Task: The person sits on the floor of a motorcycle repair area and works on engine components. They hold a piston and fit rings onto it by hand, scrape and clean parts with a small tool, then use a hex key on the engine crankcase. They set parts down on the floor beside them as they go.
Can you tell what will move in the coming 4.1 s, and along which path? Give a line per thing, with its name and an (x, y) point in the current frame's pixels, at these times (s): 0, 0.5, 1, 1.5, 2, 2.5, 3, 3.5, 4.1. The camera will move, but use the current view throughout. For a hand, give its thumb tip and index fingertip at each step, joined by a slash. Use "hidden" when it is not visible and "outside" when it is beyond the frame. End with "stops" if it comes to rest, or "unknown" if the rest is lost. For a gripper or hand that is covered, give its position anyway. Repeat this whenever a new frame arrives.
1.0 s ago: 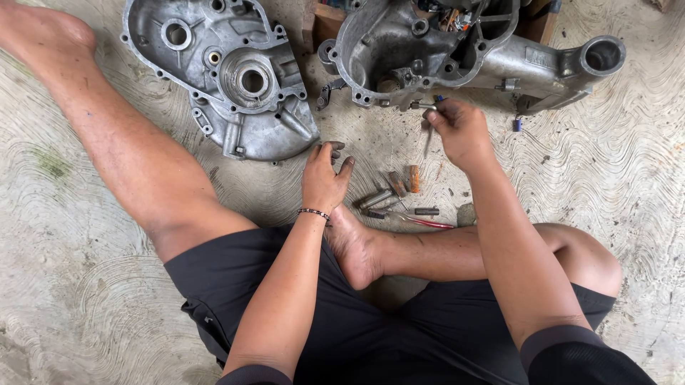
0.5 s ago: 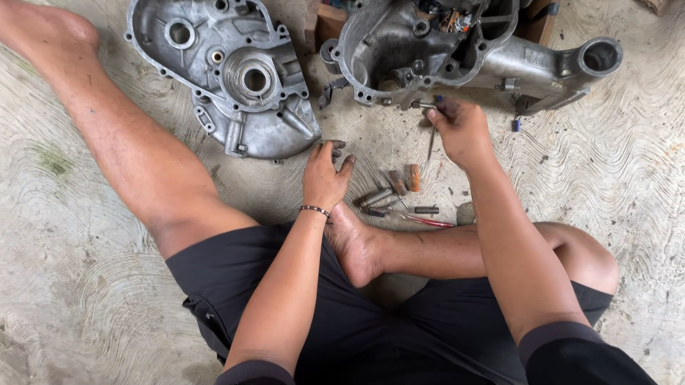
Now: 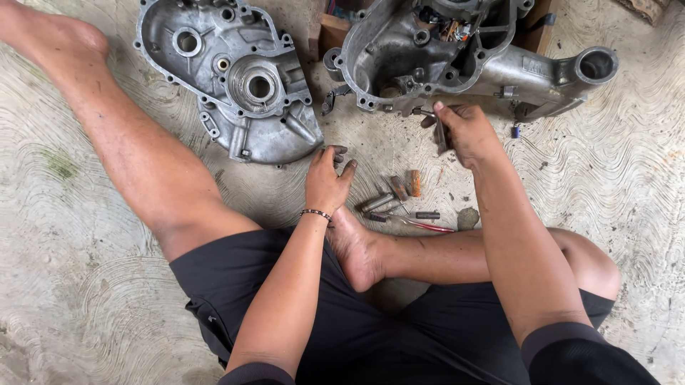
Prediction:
L-shaped metal hex key: (441, 134) (465, 154) (425, 222) (488, 125) (466, 115) (459, 121) (461, 115) (467, 115) (467, 115)
left hand: (351, 162)/(342, 152) (357, 163)/(347, 151) (417, 196)/(418, 190) (384, 183)/(375, 194) (398, 177)/(398, 178) (445, 121)/(446, 119) (450, 115)/(449, 113) (450, 108)/(453, 109) (443, 103)/(446, 118)
right hand: (423, 109)/(422, 111) (468, 103)/(459, 116) (424, 184)/(418, 191) (525, 126)/(523, 123) (497, 115)/(495, 114) (490, 125)/(488, 123) (488, 121)/(486, 117) (500, 113)/(491, 124) (489, 125)/(500, 109)

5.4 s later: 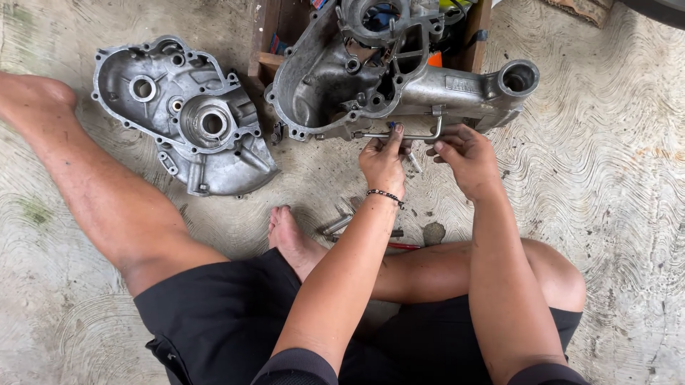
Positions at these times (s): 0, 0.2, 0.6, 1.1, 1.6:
L-shaped metal hex key: (409, 137) (409, 133) (409, 135) (445, 133) (418, 157)
left hand: (403, 126)/(401, 137) (402, 120)/(400, 136) (395, 128)/(396, 133) (371, 148)/(362, 134) (369, 188)/(355, 189)
right hand: (436, 144)/(436, 132) (430, 141)/(445, 124) (431, 132)/(431, 145) (481, 123)/(478, 137) (449, 143)/(451, 160)

